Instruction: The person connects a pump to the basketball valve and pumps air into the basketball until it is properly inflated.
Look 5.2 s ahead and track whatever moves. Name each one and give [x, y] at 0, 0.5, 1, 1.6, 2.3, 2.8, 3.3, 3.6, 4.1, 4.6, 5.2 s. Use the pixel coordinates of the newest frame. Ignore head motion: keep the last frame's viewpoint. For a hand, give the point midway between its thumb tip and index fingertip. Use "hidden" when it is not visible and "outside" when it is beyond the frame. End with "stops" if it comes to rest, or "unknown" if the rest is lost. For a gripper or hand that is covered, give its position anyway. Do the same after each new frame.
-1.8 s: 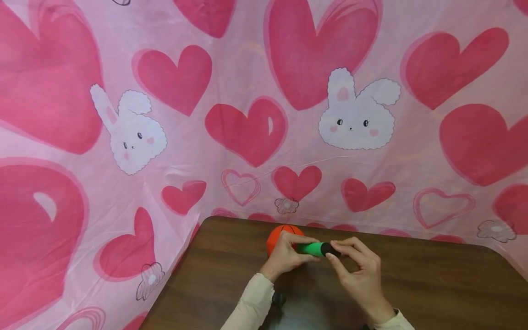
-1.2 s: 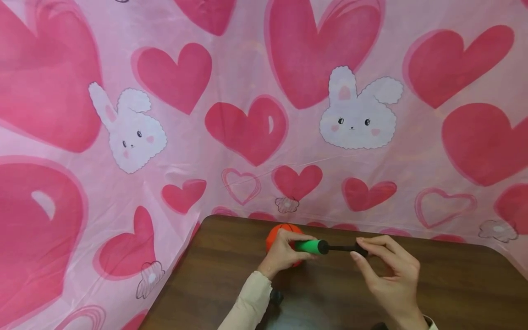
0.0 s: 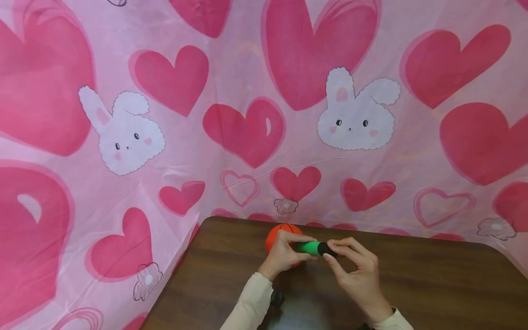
right hand: [327, 253] [333, 254] [355, 252] [336, 253] [325, 255] [339, 252] [351, 250] [334, 253] [326, 255] [347, 251] [332, 256]

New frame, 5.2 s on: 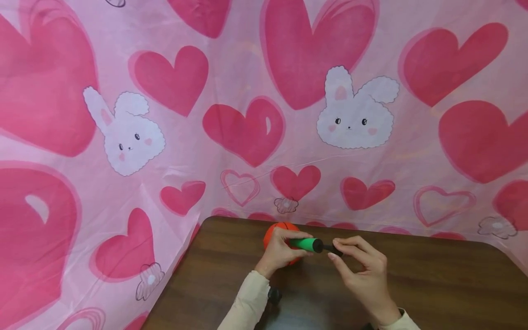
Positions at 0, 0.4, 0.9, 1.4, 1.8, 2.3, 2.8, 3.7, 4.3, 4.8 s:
right hand: [332, 253] [326, 253] [346, 251] [333, 252] [327, 253] [332, 253] [342, 252] [315, 251] [327, 249] unknown

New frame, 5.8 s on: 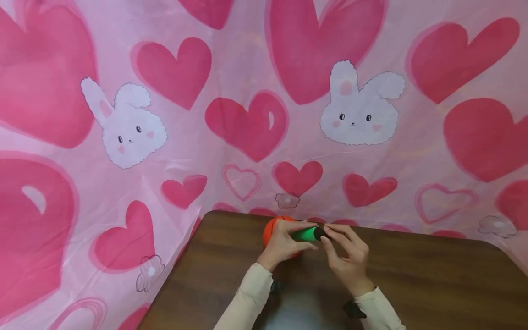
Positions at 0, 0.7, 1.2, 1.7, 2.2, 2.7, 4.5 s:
small orange basketball: [281, 236] [287, 238] [286, 246] stops
green and black hand pump: [309, 235] [322, 227] [324, 261] [326, 241] [322, 244] [321, 245] [378, 246]
left hand: [317, 239] [294, 234] [293, 245] [298, 238] [301, 246] stops
right hand: [325, 235] [350, 222] [355, 233] [309, 241] [300, 245] [299, 249] [353, 246]

